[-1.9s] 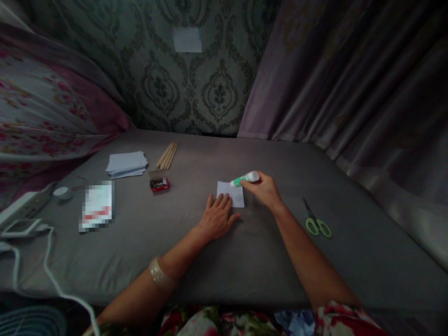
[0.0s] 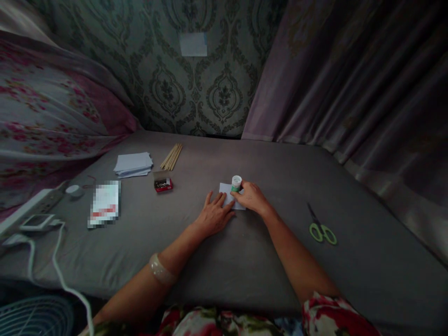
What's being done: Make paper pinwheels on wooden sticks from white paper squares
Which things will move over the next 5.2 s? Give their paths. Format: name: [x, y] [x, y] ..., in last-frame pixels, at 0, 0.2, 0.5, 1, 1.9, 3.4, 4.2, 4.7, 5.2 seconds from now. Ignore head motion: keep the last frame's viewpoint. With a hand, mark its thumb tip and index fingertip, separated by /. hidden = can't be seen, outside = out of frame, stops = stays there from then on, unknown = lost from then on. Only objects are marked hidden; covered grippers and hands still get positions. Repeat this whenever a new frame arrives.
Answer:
green and white glue stick: [235, 187] [235, 186] [235, 186] [238, 186] [234, 185] [234, 186] [235, 185] [236, 186] [250, 176]
right hand: [231, 192]/[232, 188] [232, 191]/[232, 188] [232, 191]/[233, 188] [233, 192]/[234, 188] [231, 192]/[232, 188] [230, 191]/[236, 188] [231, 189]/[237, 187] [235, 195]/[235, 191] [242, 178]/[244, 180]

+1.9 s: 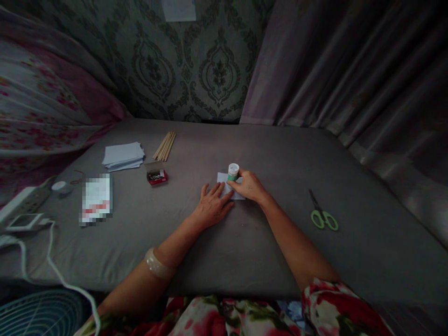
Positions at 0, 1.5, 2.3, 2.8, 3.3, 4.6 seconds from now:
green and white glue stick: [232, 175] [232, 175] [233, 174] [235, 175] [249, 164] [234, 172]
right hand: [229, 182]/[230, 178] [228, 181]/[234, 177] [229, 178]/[235, 177] [234, 184]/[234, 181] [241, 167]/[243, 168] [229, 179]/[232, 176]

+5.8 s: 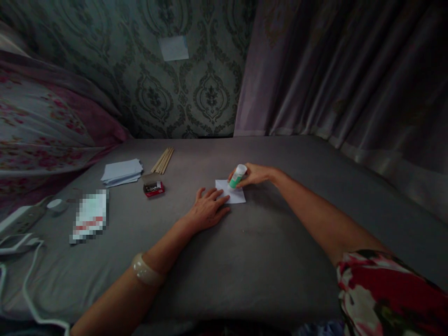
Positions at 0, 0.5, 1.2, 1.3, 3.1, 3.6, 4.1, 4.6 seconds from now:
green and white glue stick: [237, 177] [245, 161] [215, 186] [213, 187] [182, 181] stops
left hand: [229, 209]/[231, 199] [225, 195]/[224, 187] [208, 185]/[213, 187] [206, 183]/[211, 187] [188, 186]/[178, 185] [217, 199]/[216, 200] [226, 211]/[228, 205] [228, 205]/[227, 206]
right hand: [235, 186]/[231, 180] [242, 158]/[236, 164] [214, 189]/[217, 181] [213, 191]/[215, 182] [233, 201]/[231, 205] [233, 202]/[232, 205] [236, 203]/[236, 206] [231, 204]/[231, 205]

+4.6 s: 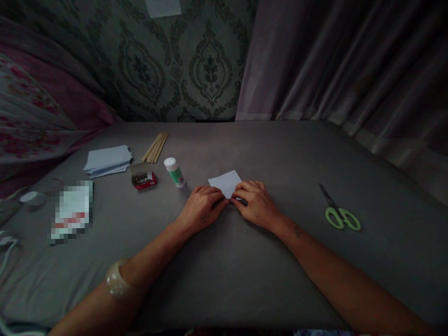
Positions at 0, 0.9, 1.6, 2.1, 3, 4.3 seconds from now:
left hand: [228, 202]/[227, 202] [225, 195]/[224, 198] [229, 198]/[231, 194] [229, 198]/[232, 194] [229, 198]/[231, 193] [229, 199]/[231, 197]
right hand: [232, 200]/[232, 201] [234, 194]/[236, 198] [234, 194]/[236, 197] [234, 193]/[237, 197] [233, 193]/[237, 197] [240, 190]/[233, 187]

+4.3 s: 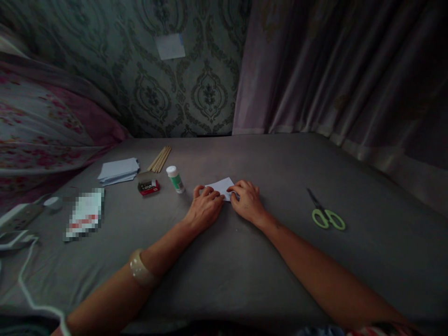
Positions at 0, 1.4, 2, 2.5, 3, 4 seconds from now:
left hand: [223, 202]/[225, 201] [213, 201]/[215, 203] [211, 194]/[217, 195] [219, 203]/[226, 201] [218, 206]/[225, 206] [221, 204]/[224, 204]
right hand: [234, 194]/[227, 192] [238, 188]/[239, 188] [234, 194]/[228, 191] [232, 198]/[228, 193] [229, 205]/[227, 198] [230, 200]/[229, 204]

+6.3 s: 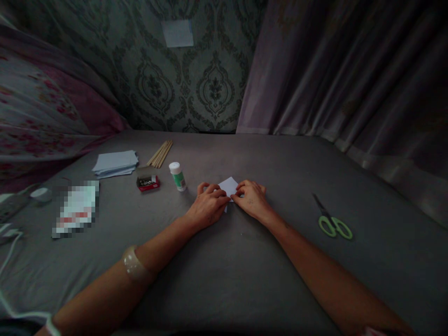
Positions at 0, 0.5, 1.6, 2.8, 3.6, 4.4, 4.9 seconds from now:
left hand: [227, 203]/[232, 202] [226, 204]/[231, 202] [226, 203]/[231, 203] [222, 196]/[225, 196] [223, 201]/[223, 196] [217, 184]/[223, 183] [219, 184]/[225, 183]
right hand: [233, 195]/[234, 199] [232, 195]/[235, 199] [235, 193]/[236, 195] [238, 195]/[227, 196] [239, 195]/[227, 194] [249, 200]/[237, 187] [237, 206]/[237, 206]

